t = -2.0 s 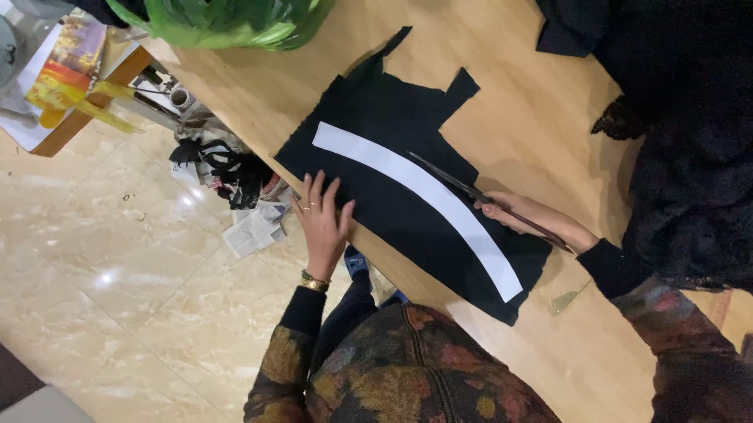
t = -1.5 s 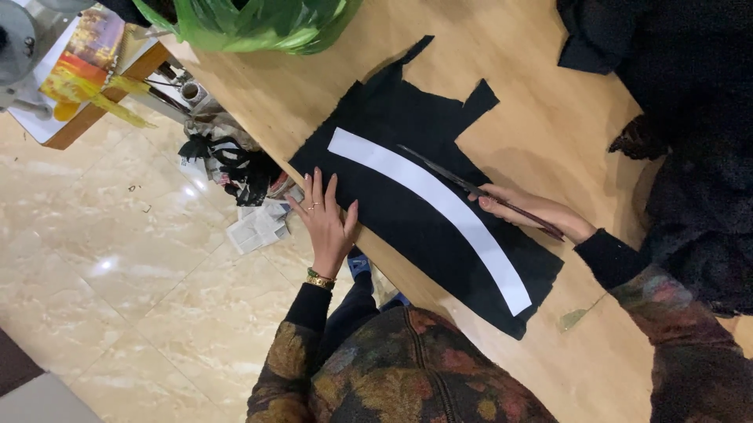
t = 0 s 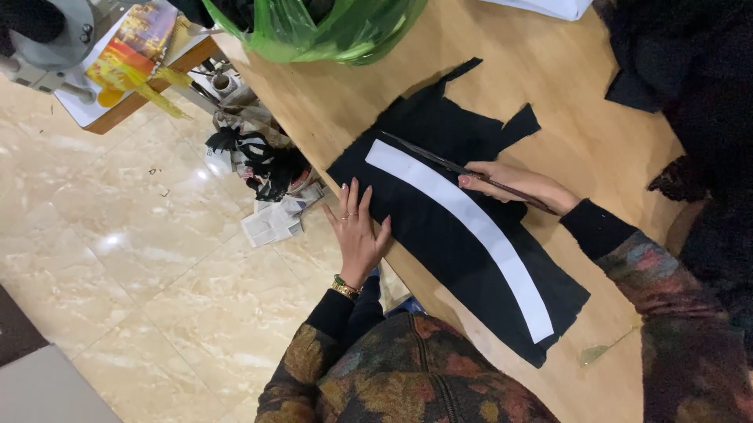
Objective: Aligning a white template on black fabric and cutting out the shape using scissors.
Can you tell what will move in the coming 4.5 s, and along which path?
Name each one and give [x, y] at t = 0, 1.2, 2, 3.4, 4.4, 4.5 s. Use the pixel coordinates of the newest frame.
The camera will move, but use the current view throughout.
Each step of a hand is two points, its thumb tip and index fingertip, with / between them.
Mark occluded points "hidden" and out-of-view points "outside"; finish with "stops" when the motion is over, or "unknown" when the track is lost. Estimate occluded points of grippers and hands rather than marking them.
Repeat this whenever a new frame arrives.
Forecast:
large tailor scissors: [468, 173] [620, 411] outside outside [588, 413] [582, 402]
black fabric with curved white template: [476, 220] [500, 250] [525, 271] [523, 268] [505, 254] [505, 254]
left hand: [390, 216]/[372, 187] [478, 325]/[477, 302] [553, 410]/[552, 386] [558, 399]/[556, 381] [539, 389]/[544, 383] [539, 389]/[544, 383]
right hand: [457, 179]/[466, 187] outside/[597, 402] outside outside outside/[565, 399] [594, 411]/[561, 398]

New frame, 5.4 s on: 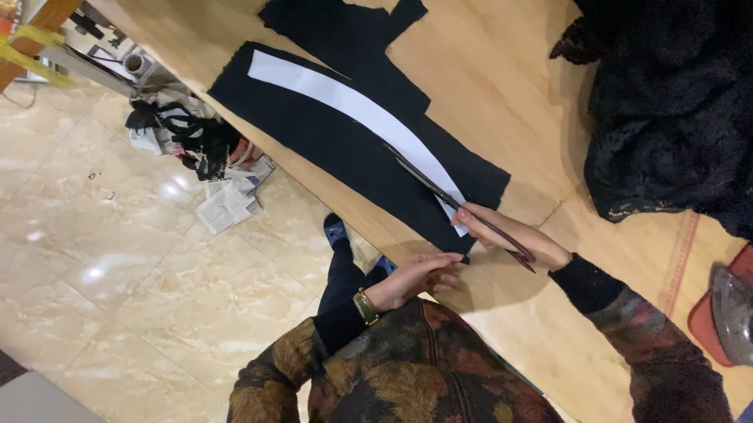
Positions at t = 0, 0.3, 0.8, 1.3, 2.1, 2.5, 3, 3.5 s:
large tailor scissors: [459, 208] [447, 189] [423, 161] [397, 137] [321, 107] [297, 98] [270, 94] [311, 107]
black fabric with curved white template: [379, 120] [383, 124] [384, 122] [383, 119] [379, 123] [386, 129] stops
tapered black fabric scrap: hidden hidden hidden hidden [361, 179] [363, 173] [361, 169] [353, 163]
left hand: [450, 259]/[462, 257] [447, 258]/[461, 257] [444, 252]/[458, 254] [441, 251]/[458, 255] [430, 251]/[453, 255] [425, 259]/[451, 256] [423, 254]/[450, 257] [432, 258]/[456, 255]
right hand: [456, 206]/[459, 232] [440, 184]/[454, 207] [419, 161]/[427, 178] [395, 138]/[407, 141] [332, 115]/[353, 138] [304, 112]/[335, 118] [277, 100]/[310, 122] [323, 120]/[342, 136]

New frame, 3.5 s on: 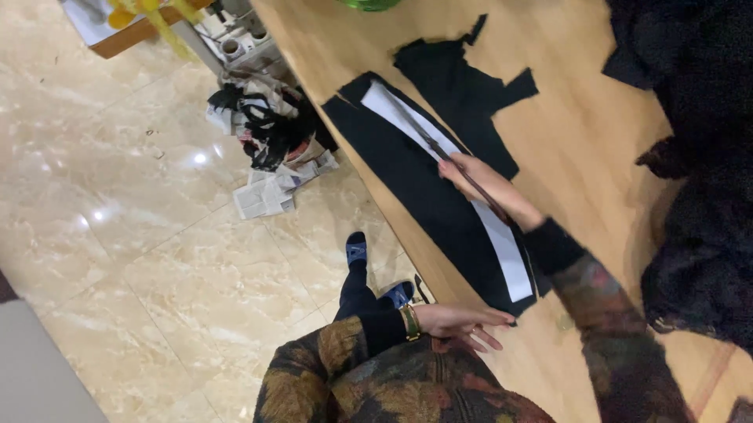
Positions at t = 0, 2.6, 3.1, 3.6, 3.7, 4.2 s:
large tailor scissors: [445, 157] [596, 322] stops
right hand: [440, 168]/[448, 185] [582, 334]/[602, 318] [581, 332]/[607, 313] [564, 260]/[581, 253] [537, 241]/[556, 235] [523, 244]/[535, 244]

